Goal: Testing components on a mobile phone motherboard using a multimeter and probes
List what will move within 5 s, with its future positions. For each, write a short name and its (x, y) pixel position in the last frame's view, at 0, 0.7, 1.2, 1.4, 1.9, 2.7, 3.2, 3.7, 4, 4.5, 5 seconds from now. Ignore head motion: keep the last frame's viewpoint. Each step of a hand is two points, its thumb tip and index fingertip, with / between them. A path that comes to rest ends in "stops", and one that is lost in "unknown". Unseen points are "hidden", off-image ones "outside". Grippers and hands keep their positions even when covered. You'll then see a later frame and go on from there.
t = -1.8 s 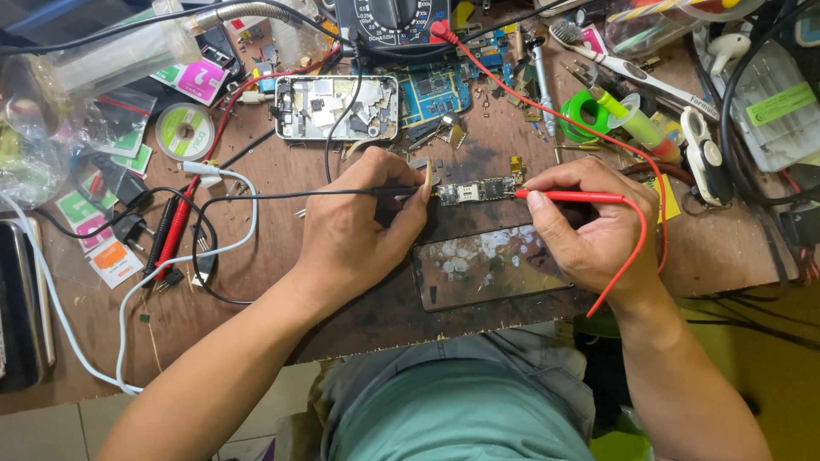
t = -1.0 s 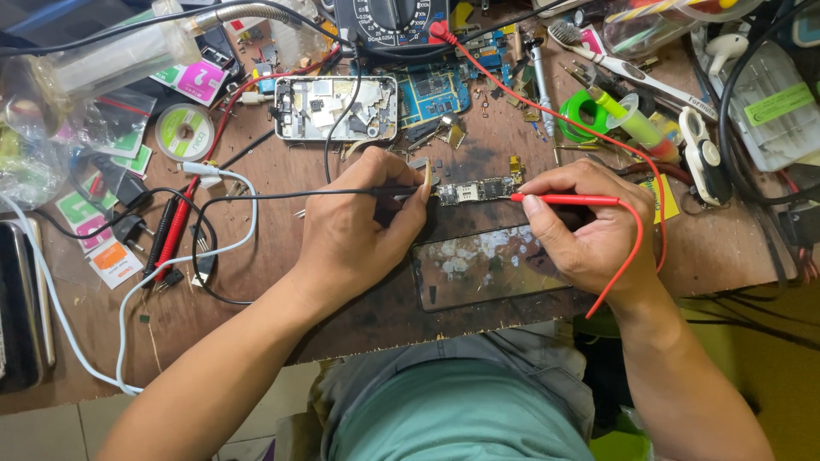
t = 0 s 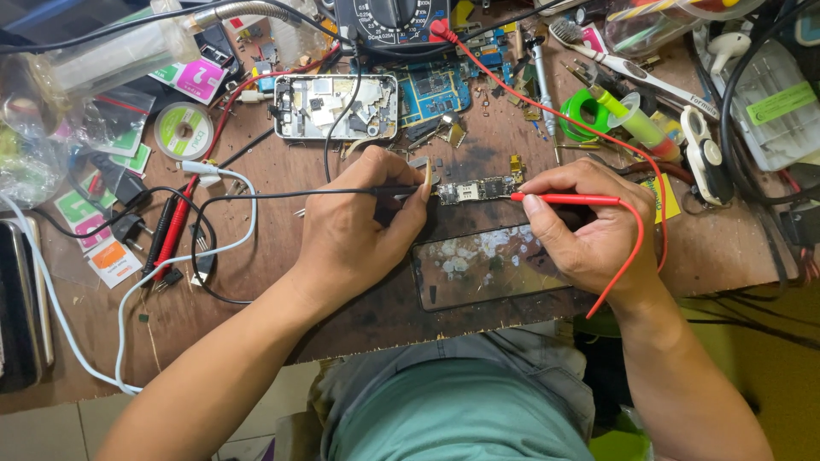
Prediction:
red multimeter probe: (566, 199) (566, 198) (565, 199) (565, 199) (563, 199) (566, 199) (565, 199) (563, 199) (563, 199) (557, 206) (549, 207)
right hand: (530, 195)/(526, 193) (529, 195)/(525, 193) (529, 194)/(525, 195) (529, 194)/(526, 194) (527, 195)/(525, 196) (532, 193)/(527, 194) (529, 194)/(526, 194) (529, 193)/(525, 195) (528, 194)/(525, 195) (522, 196)/(517, 200) (514, 198)/(510, 201)

